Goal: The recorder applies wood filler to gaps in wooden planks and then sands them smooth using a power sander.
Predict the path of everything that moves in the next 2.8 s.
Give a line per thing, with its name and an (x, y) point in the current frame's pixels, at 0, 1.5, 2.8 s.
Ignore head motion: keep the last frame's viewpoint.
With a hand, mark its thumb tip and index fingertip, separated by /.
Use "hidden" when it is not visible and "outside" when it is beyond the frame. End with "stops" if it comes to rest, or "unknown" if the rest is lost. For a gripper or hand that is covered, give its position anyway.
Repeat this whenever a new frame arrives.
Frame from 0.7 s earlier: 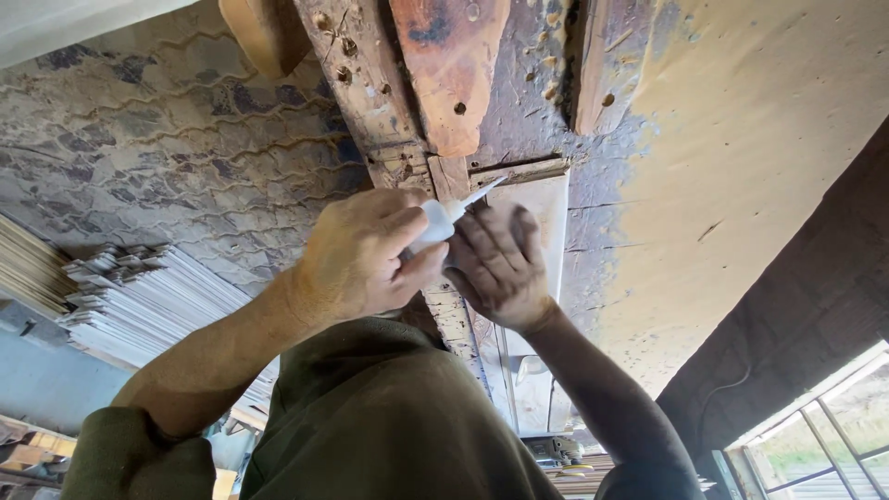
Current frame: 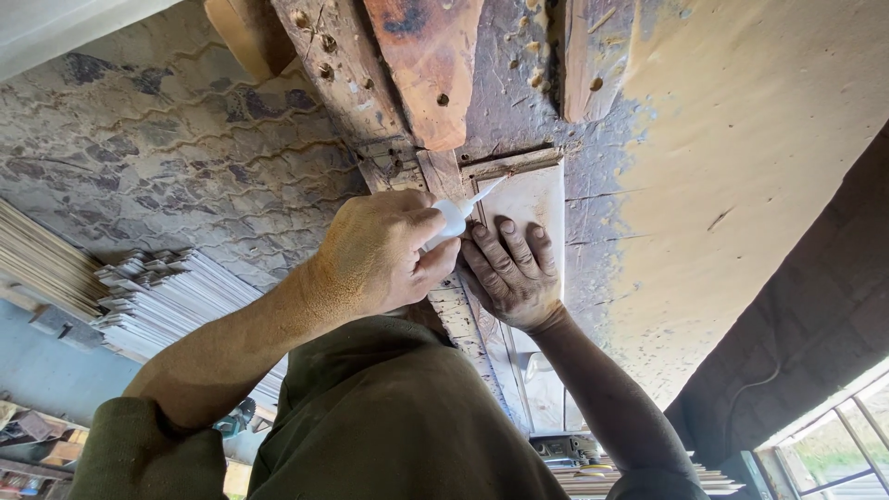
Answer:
small white glue bottle with nozzle: (447, 219) (372, 264) (503, 428)
left hand: (455, 240)/(424, 242) (388, 286)/(352, 284) (536, 351)/(546, 350)
right hand: (461, 262)/(460, 240) (369, 324)/(380, 300) (503, 422)/(512, 426)

